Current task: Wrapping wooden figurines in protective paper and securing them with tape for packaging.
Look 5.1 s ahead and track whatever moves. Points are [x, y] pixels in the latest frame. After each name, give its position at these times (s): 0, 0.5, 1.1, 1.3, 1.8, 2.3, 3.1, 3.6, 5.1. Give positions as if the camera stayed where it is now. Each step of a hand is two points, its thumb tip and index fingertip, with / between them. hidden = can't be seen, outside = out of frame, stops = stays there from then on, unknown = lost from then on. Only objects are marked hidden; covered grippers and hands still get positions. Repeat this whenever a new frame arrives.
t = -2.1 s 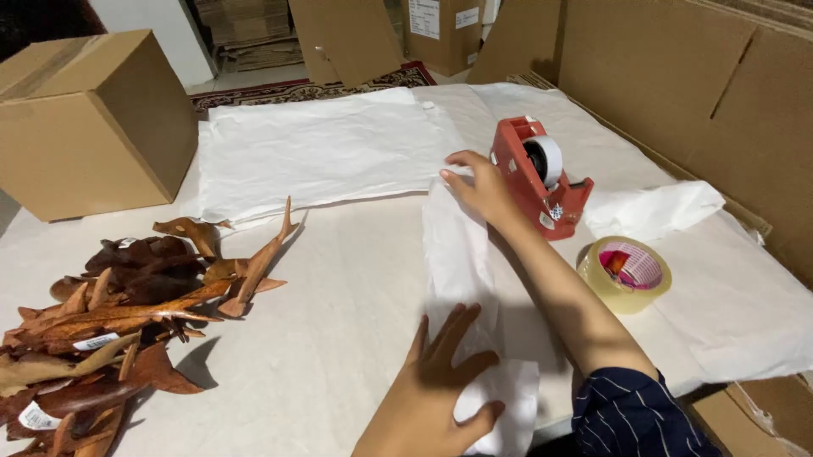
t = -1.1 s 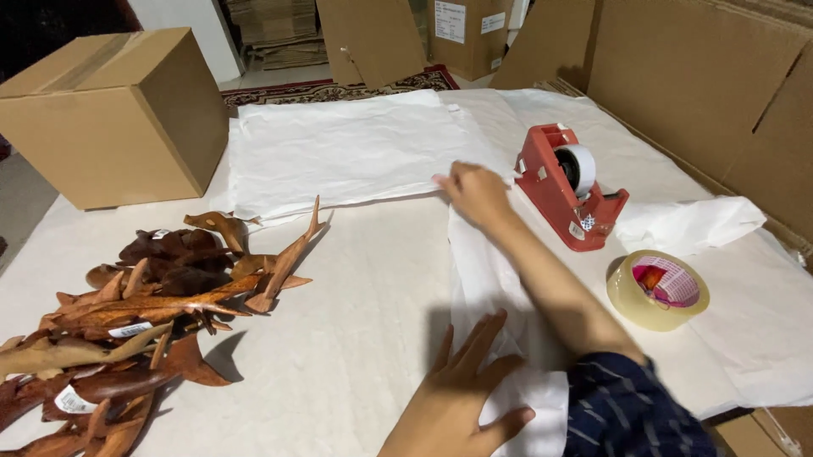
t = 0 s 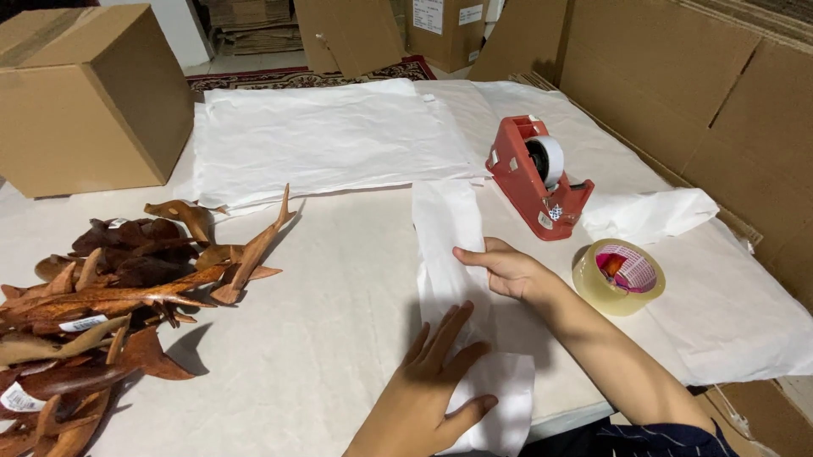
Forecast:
white paper-wrapped figurine: [462, 317] [463, 313] [471, 337] [475, 351] [480, 356] [471, 357] [466, 355] [461, 357] [458, 365]
left hand: [491, 401]/[488, 351] [493, 398]/[491, 353] [491, 397]/[488, 352] [493, 393]/[488, 353] [489, 389]/[499, 341] [486, 381]/[471, 339] [451, 355]/[436, 324] [430, 325]/[459, 262] [395, 307]/[385, 283]
right hand: [456, 253]/[449, 249] [448, 260]/[449, 227] [460, 264]/[449, 254] [467, 317]/[439, 272] [486, 343]/[459, 302] [490, 381]/[463, 321] [496, 358]/[465, 340] [492, 353]/[464, 338] [492, 366]/[459, 348]

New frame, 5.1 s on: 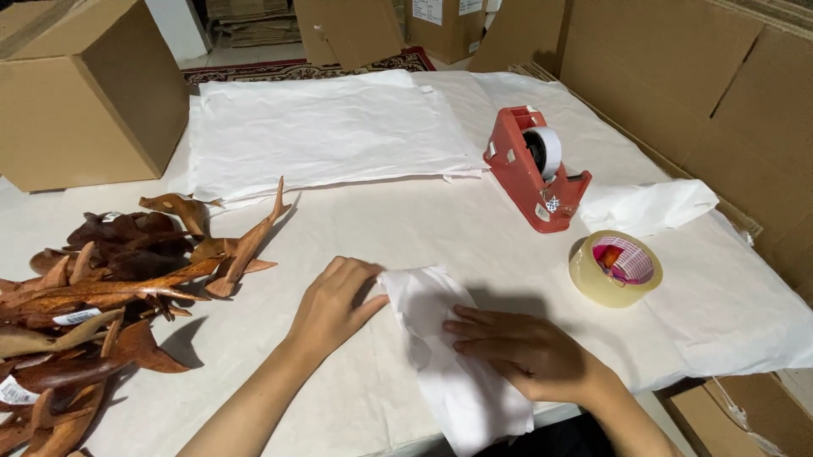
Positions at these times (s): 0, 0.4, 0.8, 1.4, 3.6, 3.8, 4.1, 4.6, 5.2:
left hand: [390, 298]/[379, 274] [396, 306]/[398, 315] [417, 338]/[424, 339] [438, 365]/[443, 358] [436, 354]/[450, 315] stops
right hand: [484, 357]/[452, 339] [486, 356]/[455, 343] [500, 367]/[466, 351] [494, 419]/[485, 403] outside/[455, 452] unknown

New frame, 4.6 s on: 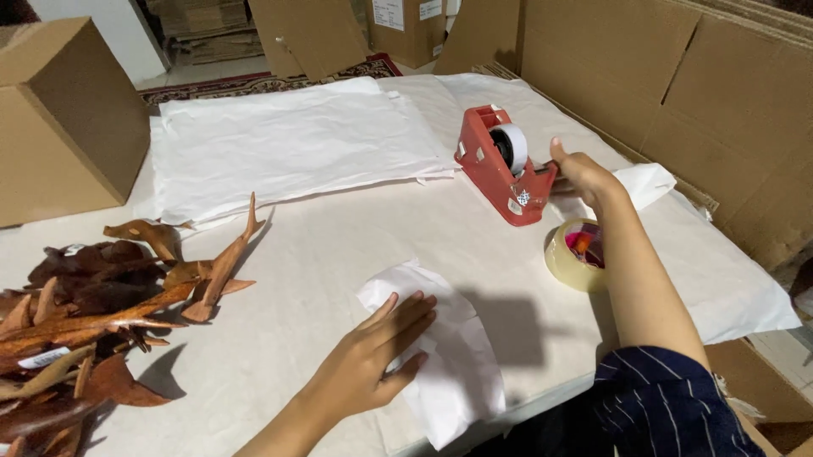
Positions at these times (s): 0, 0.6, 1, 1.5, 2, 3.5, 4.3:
right hand: [552, 136]/[542, 173] [532, 149]/[538, 161] [548, 160]/[543, 172] [548, 169]/[542, 171] [562, 173]/[561, 181] [535, 175]/[533, 171] [558, 162]/[561, 160]

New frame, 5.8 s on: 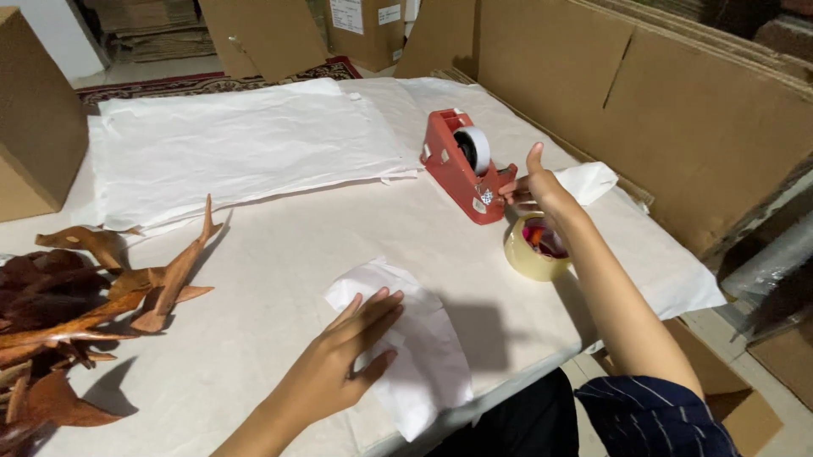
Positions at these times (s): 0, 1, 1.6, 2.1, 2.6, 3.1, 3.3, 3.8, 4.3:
strip of clear tape: [504, 182] [501, 177] [500, 177] [487, 191] [434, 235] [428, 276] [454, 264] [444, 301] [433, 314]
left hand: [393, 355]/[403, 309] [391, 353]/[402, 307] [391, 355]/[402, 306] [390, 356]/[400, 311] [392, 361]/[399, 315] [389, 358]/[398, 316] [360, 355]/[398, 316] stops
right hand: [536, 141]/[498, 195] [506, 175]/[515, 171] [504, 180]/[513, 177] [492, 198]/[500, 190] [438, 222]/[421, 232] [437, 285]/[418, 263] [460, 282]/[451, 249] [441, 336]/[449, 255] [419, 338]/[433, 262]

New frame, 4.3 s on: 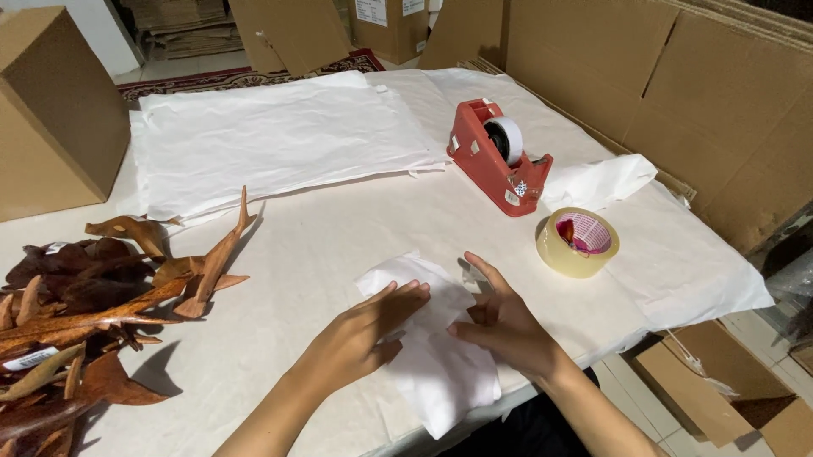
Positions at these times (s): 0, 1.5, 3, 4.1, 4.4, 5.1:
strip of clear tape: [465, 305] [477, 309] [424, 288] [426, 288] [425, 289] [436, 301]
left hand: [393, 339]/[427, 297] [392, 321]/[426, 318] [405, 335]/[429, 320] [419, 321]/[434, 299] [405, 332]/[428, 313] [408, 335]/[429, 317]
right hand: [450, 328]/[465, 253] [499, 296]/[481, 326] [440, 301]/[406, 288] [451, 310]/[436, 279] [456, 319]/[406, 306] [443, 318]/[425, 308]

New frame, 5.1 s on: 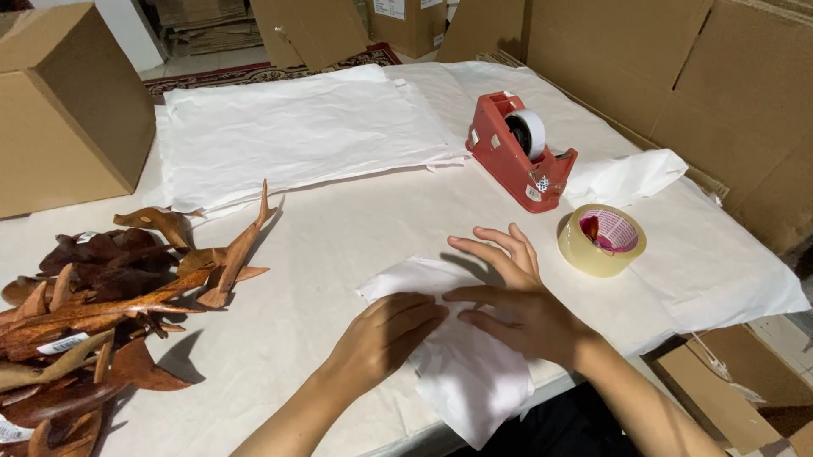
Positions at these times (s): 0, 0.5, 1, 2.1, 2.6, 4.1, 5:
white paper-wrapped figurine: [455, 348] [457, 347] [454, 347] [448, 341] [440, 337] stops
left hand: [423, 331]/[445, 314] [431, 325]/[448, 306] [402, 332]/[428, 283] [396, 325]/[432, 290] [402, 321]/[439, 302] [428, 327]/[442, 324] [415, 325]/[426, 314]
right hand: [459, 314]/[441, 304] [506, 274]/[503, 240] [477, 343]/[484, 259] [461, 341]/[448, 288] [459, 322]/[458, 265] [483, 295]/[471, 278] [452, 316]/[462, 279]

